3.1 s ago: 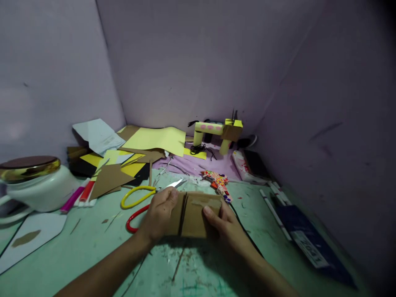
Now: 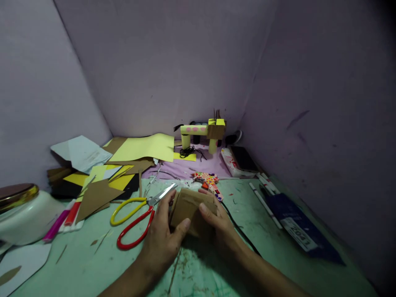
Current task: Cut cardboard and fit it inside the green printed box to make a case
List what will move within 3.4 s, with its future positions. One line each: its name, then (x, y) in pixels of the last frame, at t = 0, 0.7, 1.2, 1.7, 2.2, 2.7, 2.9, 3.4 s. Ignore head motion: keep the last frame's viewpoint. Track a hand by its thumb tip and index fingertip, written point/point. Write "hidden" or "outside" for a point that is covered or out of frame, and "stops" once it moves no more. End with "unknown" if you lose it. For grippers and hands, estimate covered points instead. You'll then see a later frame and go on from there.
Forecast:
folded brown cardboard with green printed inside: hidden (187, 209) (188, 204) (187, 211) (184, 215) (176, 216) (176, 218) (177, 223)
folded brown cardboard with tape strip: (193, 214) (194, 239) (193, 243) (169, 247) (123, 205) (123, 185) (127, 185) (127, 185)
left hand: (186, 216)/(176, 190) (161, 254)/(176, 264) (175, 254)/(192, 224) (149, 236)/(163, 224) (111, 189)/(114, 192) (111, 186)/(109, 175) (115, 194)/(118, 183) (180, 235)/(180, 194)
right hand: (201, 205)/(201, 192) (203, 200)/(197, 191) (201, 208)/(199, 194) (219, 198)/(216, 191) (196, 226)/(195, 228) (203, 239)/(193, 239) unknown

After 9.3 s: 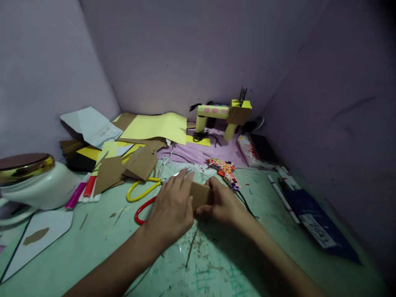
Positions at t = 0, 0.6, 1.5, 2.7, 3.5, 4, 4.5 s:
folded brown cardboard with green printed inside: (199, 196) (211, 198) (205, 196) (221, 192) (229, 189) (243, 181) (247, 180)
scissors with red and yellow handles: (157, 187) (157, 187) (157, 187) (160, 186) (158, 186) (196, 186) (195, 192)
left hand: (186, 197)/(191, 174) (202, 208)/(189, 222) (200, 200)/(194, 206) (149, 216)/(164, 192) (148, 195)/(151, 182) (195, 187)/(202, 175) (183, 208)/(200, 182)
right hand: (199, 210)/(205, 193) (210, 203)/(204, 193) (216, 199)/(203, 192) (223, 185)/(219, 178) (234, 181)/(226, 175) (250, 173)/(241, 168) (256, 173)/(249, 165)

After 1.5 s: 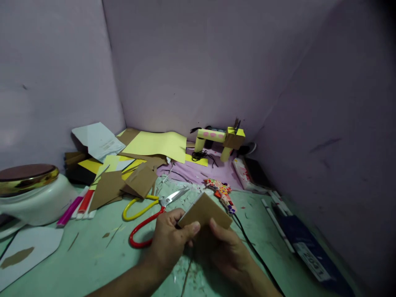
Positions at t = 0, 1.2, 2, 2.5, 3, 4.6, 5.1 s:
folded brown cardboard with green printed inside: (205, 218) (219, 215) (228, 212) (241, 205) (244, 204) (240, 212) (240, 213)
scissors with red and yellow handles: (160, 205) (160, 205) (158, 205) (200, 208) (198, 214) (197, 221) (198, 220)
left hand: (200, 223)/(194, 229) (145, 238)/(162, 212) (147, 213)/(151, 200) (196, 209)/(202, 196) (183, 230)/(201, 203) (181, 236)/(197, 219) (181, 244)/(199, 214)
right hand: (216, 221)/(203, 213) (222, 208)/(218, 201) (232, 204)/(224, 198) (247, 197)/(238, 192) (252, 197)/(246, 190) (243, 204)/(240, 195) (240, 206)/(235, 197)

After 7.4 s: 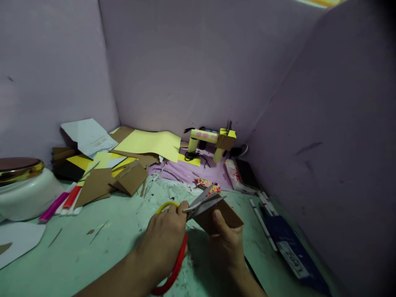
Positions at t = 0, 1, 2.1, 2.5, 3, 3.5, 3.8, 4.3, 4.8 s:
folded brown cardboard with green printed inside: (218, 215) (216, 216) (206, 211) (247, 196) (193, 208) (210, 207) (228, 198) (228, 204) (228, 205)
scissors with red and yellow handles: (185, 215) (185, 218) (174, 205) (140, 179) (163, 195) (177, 203) (180, 208) (185, 215) (186, 215)
left hand: (173, 238)/(188, 211) (173, 238)/(184, 224) (163, 206)/(178, 202) (144, 180)/(152, 176) (186, 208)/(176, 191) (184, 208)/(186, 197) unknown
right hand: (213, 209)/(208, 204) (211, 207)/(207, 203) (203, 214)/(202, 213) (237, 204)/(234, 193) (205, 221)/(198, 206) (205, 211)/(203, 199) (226, 200)/(228, 192) (223, 204)/(222, 193) (222, 207)/(219, 193)

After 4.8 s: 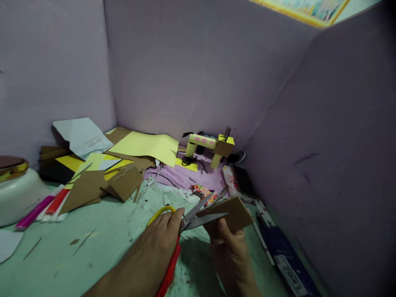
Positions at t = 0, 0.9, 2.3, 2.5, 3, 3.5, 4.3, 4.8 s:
folded brown cardboard with green printed inside: (226, 216) (227, 218) (223, 220) (221, 220) (221, 220) (223, 225) (221, 220) (217, 216)
scissors with red and yellow handles: (181, 225) (182, 225) hidden (180, 228) (177, 234) (180, 229) (179, 233) (154, 207)
right hand: (220, 218)/(217, 202) (221, 216)/(220, 204) (217, 220)/(216, 206) (215, 220)/(215, 207) (215, 220)/(214, 206) (212, 224)/(210, 213) (214, 219)/(216, 205) (214, 216)/(213, 205)

